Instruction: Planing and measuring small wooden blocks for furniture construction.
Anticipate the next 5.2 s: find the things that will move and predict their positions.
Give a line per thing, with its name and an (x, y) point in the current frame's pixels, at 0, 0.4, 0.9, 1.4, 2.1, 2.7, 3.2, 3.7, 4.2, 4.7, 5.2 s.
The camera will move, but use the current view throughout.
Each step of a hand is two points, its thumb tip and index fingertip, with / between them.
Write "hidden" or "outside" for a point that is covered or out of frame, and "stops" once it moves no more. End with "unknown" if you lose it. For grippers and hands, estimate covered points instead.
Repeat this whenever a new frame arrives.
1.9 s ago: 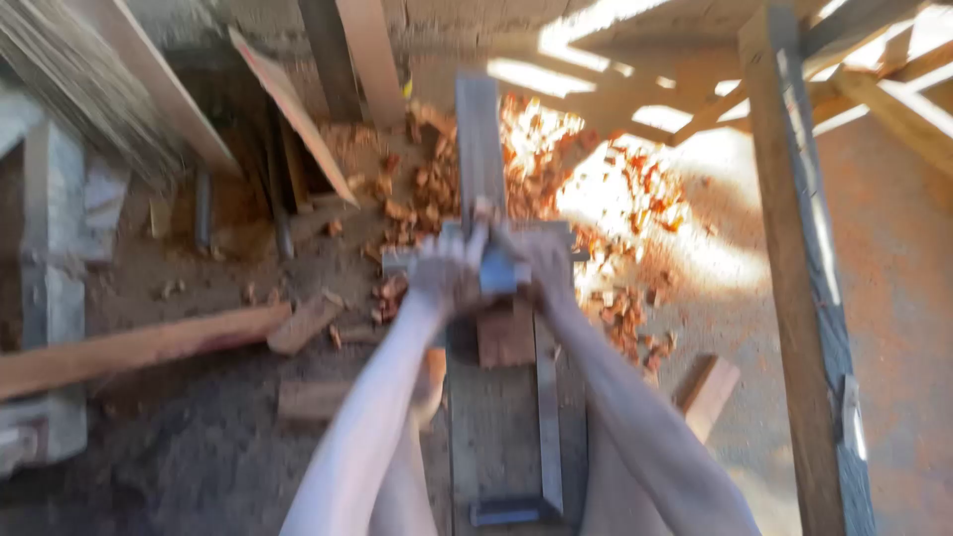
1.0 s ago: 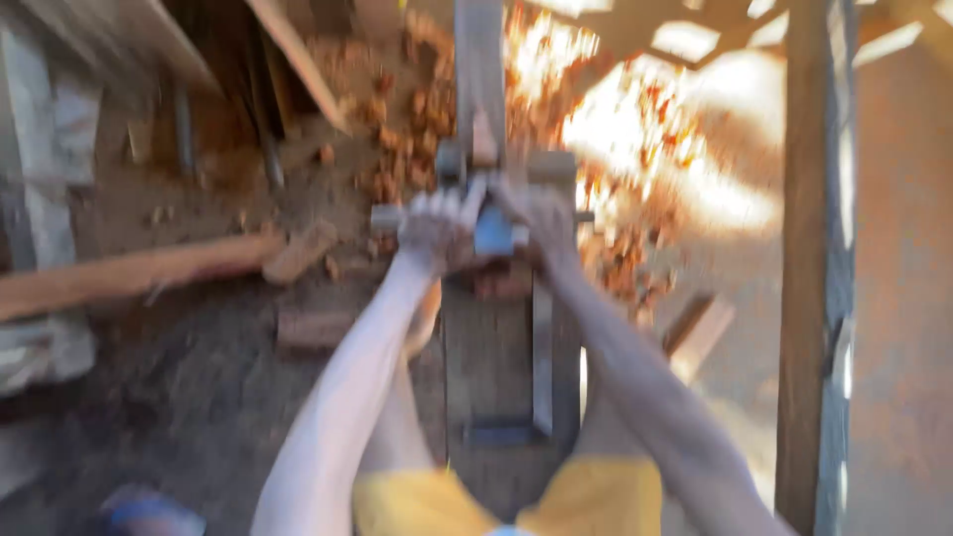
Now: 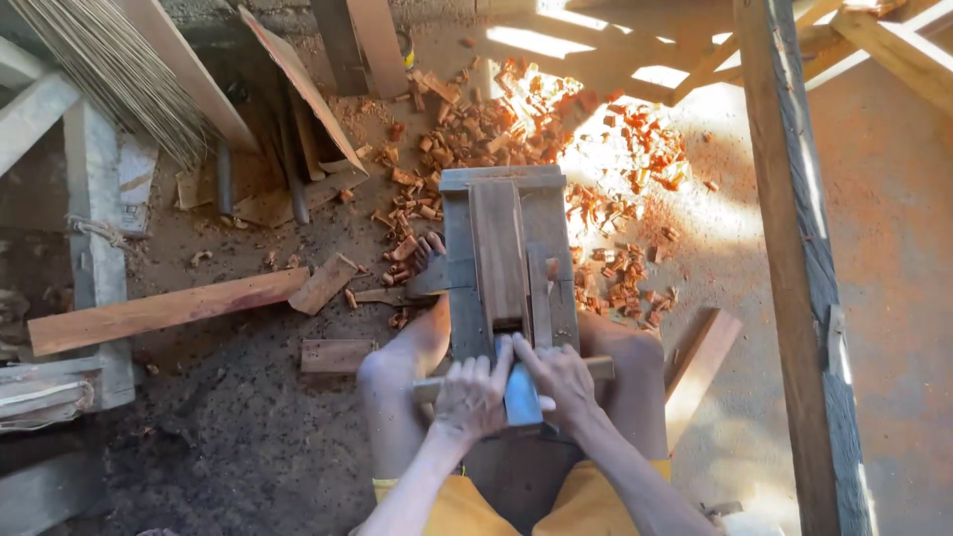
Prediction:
wooden hand plane with crossbar handle: (506, 323) (487, 156) (503, 333) (485, 165) (481, 212) (484, 199) (484, 157) (481, 156) (481, 148) (493, 278) (487, 188)
left hand: (537, 387)/(503, 328) (525, 217)/(481, 156) (540, 404)/(502, 336) (524, 229)/(485, 177) (502, 260)/(480, 209) (520, 267)/(484, 219) (508, 212)/(480, 162) (518, 217)/(479, 170) (516, 200)/(479, 155) (523, 346)/(490, 287) (522, 249)/(482, 203)
right hand: (524, 382)/(517, 328) (489, 202)/(495, 160) (537, 357)/(518, 327) (489, 214)/(497, 170) (488, 261)/(491, 226) (498, 275)/(496, 225) (490, 213)/(490, 172) (488, 207)/(488, 172) (487, 194)/(487, 158) (514, 336)/(504, 288) (491, 242)/(495, 203)

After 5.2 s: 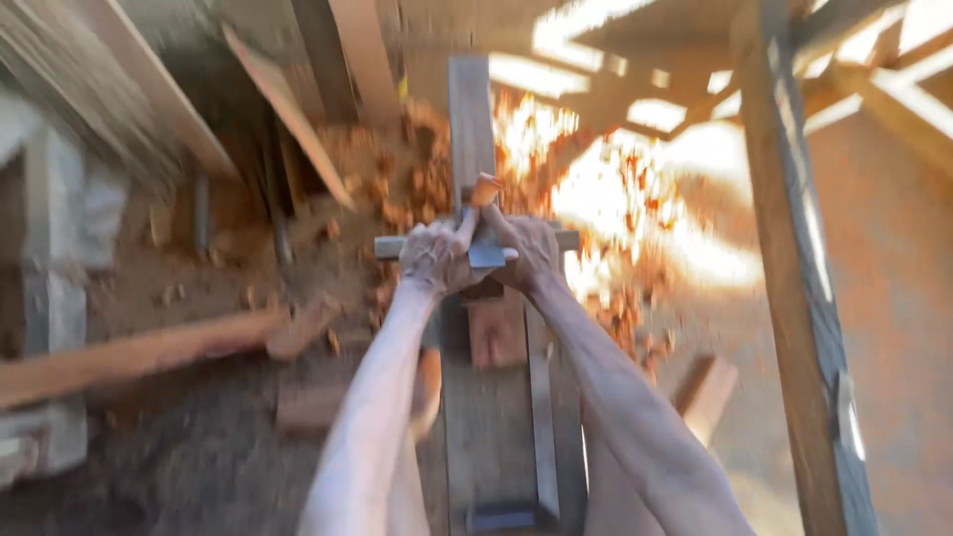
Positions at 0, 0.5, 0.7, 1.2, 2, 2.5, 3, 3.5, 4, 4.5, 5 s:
wooden hand plane with crossbar handle: (476, 194) (493, 312) (492, 194) (504, 340) (498, 320) (495, 148) (510, 210) (518, 310) (494, 158) (491, 201) (497, 322)
left hand: (511, 257)/(471, 208) (522, 383)/(490, 323) (519, 251)/(489, 195) (529, 395)/(500, 336) (533, 392)/(500, 328) (526, 233)/(487, 175) (528, 274)/(505, 222) (553, 367)/(514, 305) (532, 223)/(494, 165) (506, 263)/(484, 217) (528, 395)/(492, 334)
right hand: (480, 248)/(484, 208) (515, 389)/(504, 323) (493, 246)/(499, 214) (523, 381)/(514, 335) (530, 395)/(512, 325) (501, 210)/(515, 152) (517, 262)/(518, 226) (537, 370)/(526, 318) (504, 213)/(509, 153) (496, 276)/(499, 215) (515, 388)/(507, 331)

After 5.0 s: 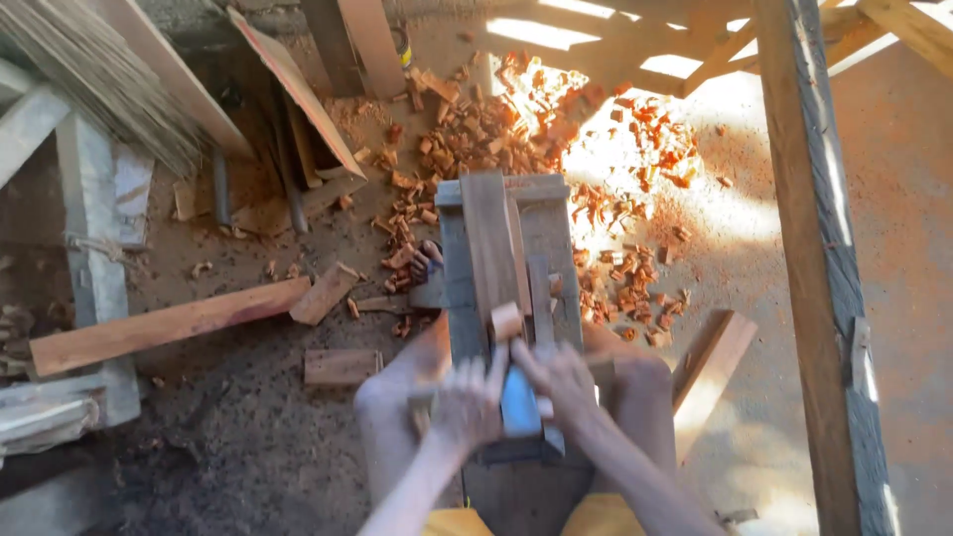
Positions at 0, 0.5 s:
wooden hand plane with crossbar handle: (506, 328) (499, 234)
left hand: (538, 402)/(500, 340) (533, 310)/(502, 240)
right hand: (526, 393)/(517, 336) (506, 286)/(505, 248)

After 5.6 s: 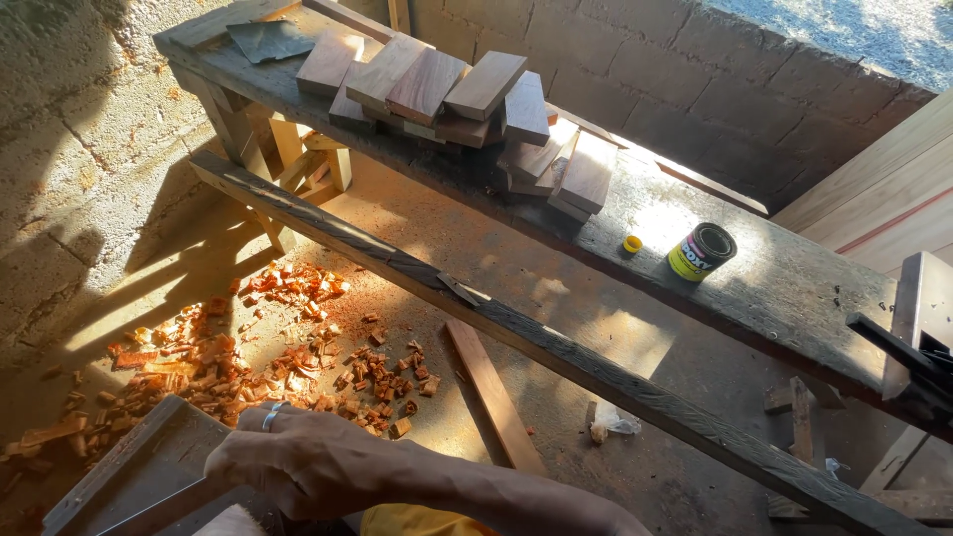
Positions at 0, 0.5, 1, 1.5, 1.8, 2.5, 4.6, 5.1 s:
metal try square with black handle: (156, 514) outside (139, 527) (135, 517) outside (230, 313) (417, 500) (417, 500)
right hand: (242, 479)/(225, 482) (260, 511)/(204, 509) (244, 480)/(229, 482) (234, 493)/(218, 496) outside (300, 403)/(295, 400) unknown

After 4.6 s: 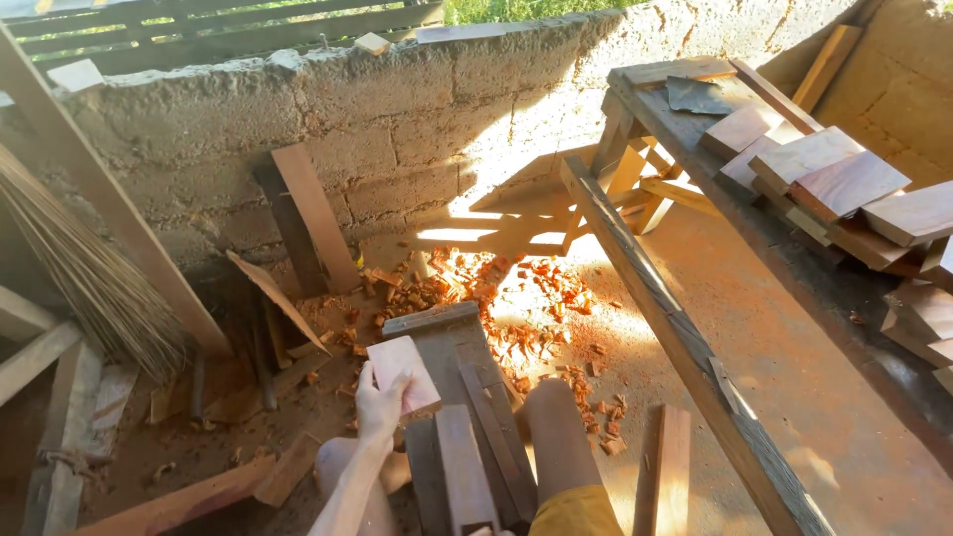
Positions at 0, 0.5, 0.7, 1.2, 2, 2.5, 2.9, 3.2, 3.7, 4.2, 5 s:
wooden hand plane with crossbar handle: (471, 499) hidden hidden hidden (415, 303) (445, 375) (421, 309) (413, 286) (434, 361) (413, 327) (413, 351)
reddish wooden block: (402, 374) (415, 389) (418, 384) (426, 369) (409, 351) stops
left hand: (406, 373)/(384, 358) (436, 416)/(402, 388) (451, 431)/(424, 395) (461, 413)/(433, 375) (426, 356)/(417, 312) (480, 419)/(443, 383) (449, 346)/(421, 323) (440, 329)/(415, 301) (460, 405)/(432, 373) (446, 367)/(413, 339) (446, 389)/(413, 359)

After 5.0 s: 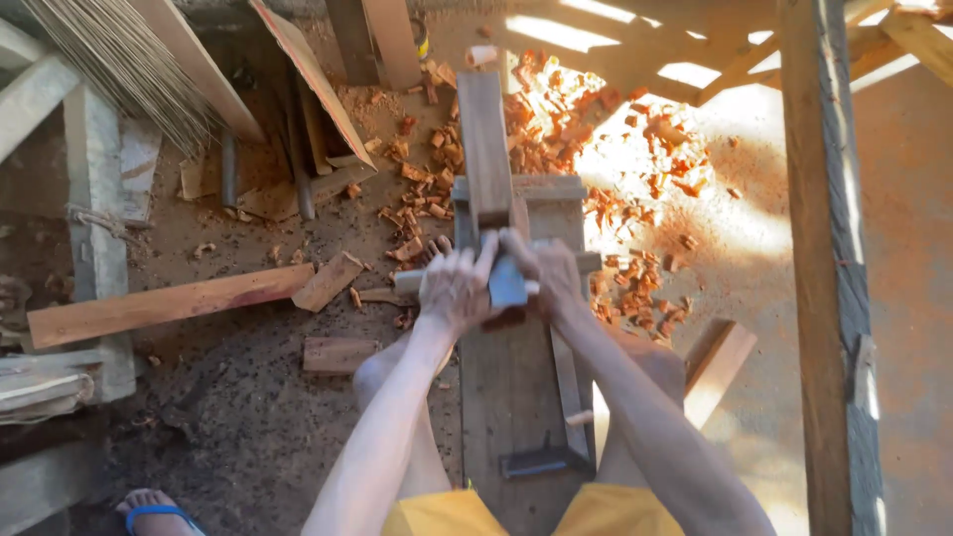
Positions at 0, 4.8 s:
wooden hand plane with crossbar handle: (493, 219) outside
metal try square with black handle: (569, 380) (472, 205)
right hand: (508, 276)/(504, 235) (730, 384)/(720, 358)

